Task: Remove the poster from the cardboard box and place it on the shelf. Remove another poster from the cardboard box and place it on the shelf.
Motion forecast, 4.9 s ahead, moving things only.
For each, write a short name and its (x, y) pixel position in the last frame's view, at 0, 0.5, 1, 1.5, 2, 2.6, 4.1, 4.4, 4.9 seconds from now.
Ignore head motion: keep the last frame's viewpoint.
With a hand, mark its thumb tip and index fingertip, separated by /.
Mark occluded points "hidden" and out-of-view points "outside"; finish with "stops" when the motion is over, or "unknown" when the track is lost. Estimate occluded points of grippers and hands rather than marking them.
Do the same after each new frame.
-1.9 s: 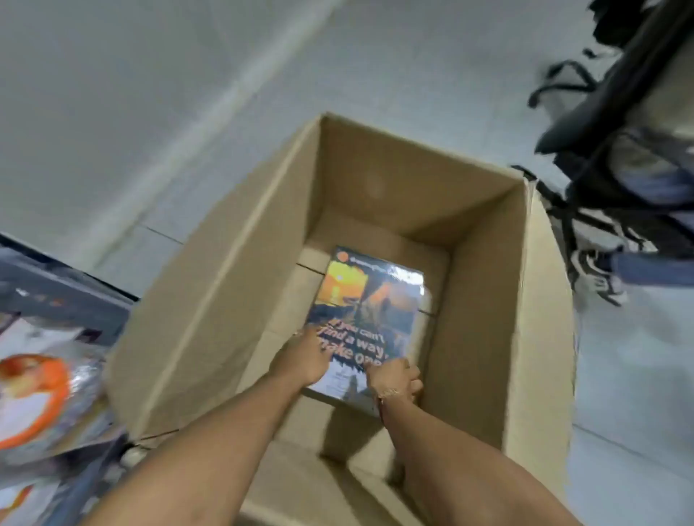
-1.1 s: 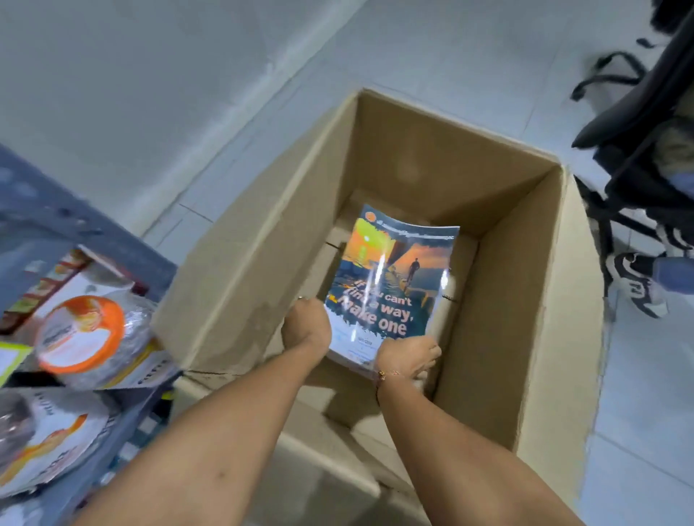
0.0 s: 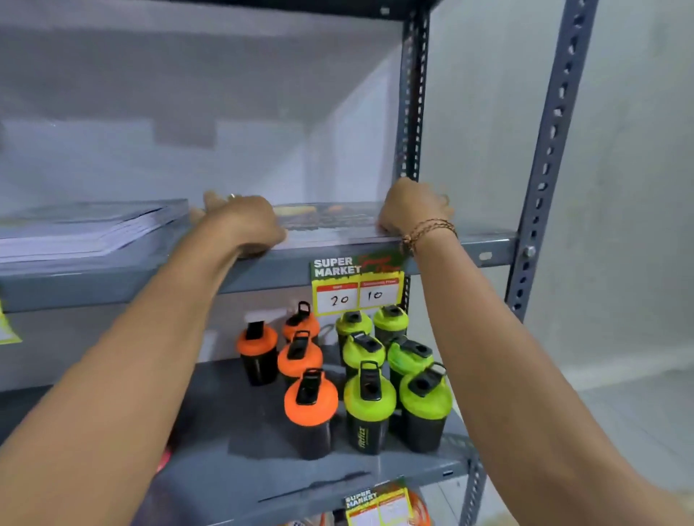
dark sunset poster reading 'If you can't find a way, make one': (331, 220) hidden hidden hidden (351, 250) hidden hidden hidden hidden
dark sunset poster reading 'If you can't find a way, make one': hidden outside outside outside outside (325, 213) hidden hidden (292, 216)
colorful poster reading 'Present is a gift, open it': hidden hidden hidden hidden hidden hidden outside outside (428, 130)
left hand: (271, 230)/(252, 226) outside outside outside (521, 432)/(499, 379) (258, 228)/(251, 228) outside outside (330, 240)/(310, 200)
right hand: (396, 207)/(398, 199) outside outside outside outside (405, 209)/(401, 219) outside outside (501, 234)/(541, 215)

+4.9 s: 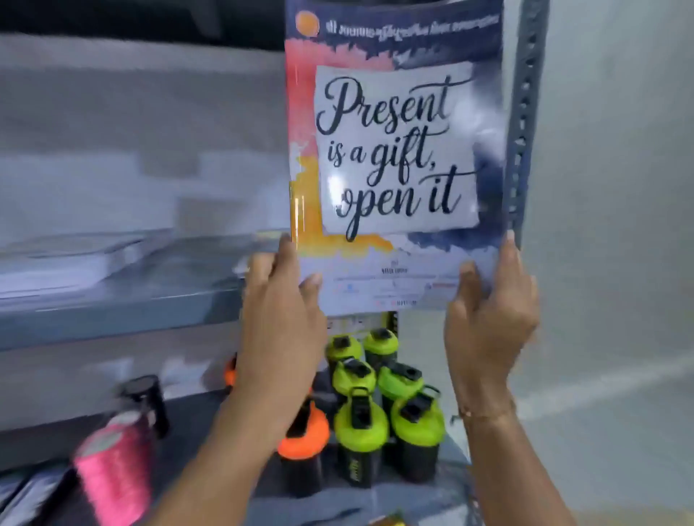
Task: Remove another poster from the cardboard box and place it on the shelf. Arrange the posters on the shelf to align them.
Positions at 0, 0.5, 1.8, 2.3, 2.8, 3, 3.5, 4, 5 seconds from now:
colorful poster reading 'Present is a gift, open it': (398, 161) (326, 237) hidden hidden (278, 255) hidden hidden hidden hidden
colorful poster reading 'Present is a gift, open it': hidden hidden outside outside (497, 162) (341, 118) (320, 232) (314, 230) (320, 232)
left hand: (309, 267)/(289, 229) (283, 226)/(271, 226) outside outside (353, 296)/(306, 239) (276, 217)/(233, 176) (280, 226)/(270, 233) (281, 243)/(275, 238) (263, 248)/(257, 238)
right hand: (473, 256)/(509, 237) (412, 235)/(401, 229) outside outside (498, 305)/(588, 295) (407, 193)/(437, 162) (373, 222)/(382, 238) (367, 238)/(369, 232) (385, 251)/(391, 235)

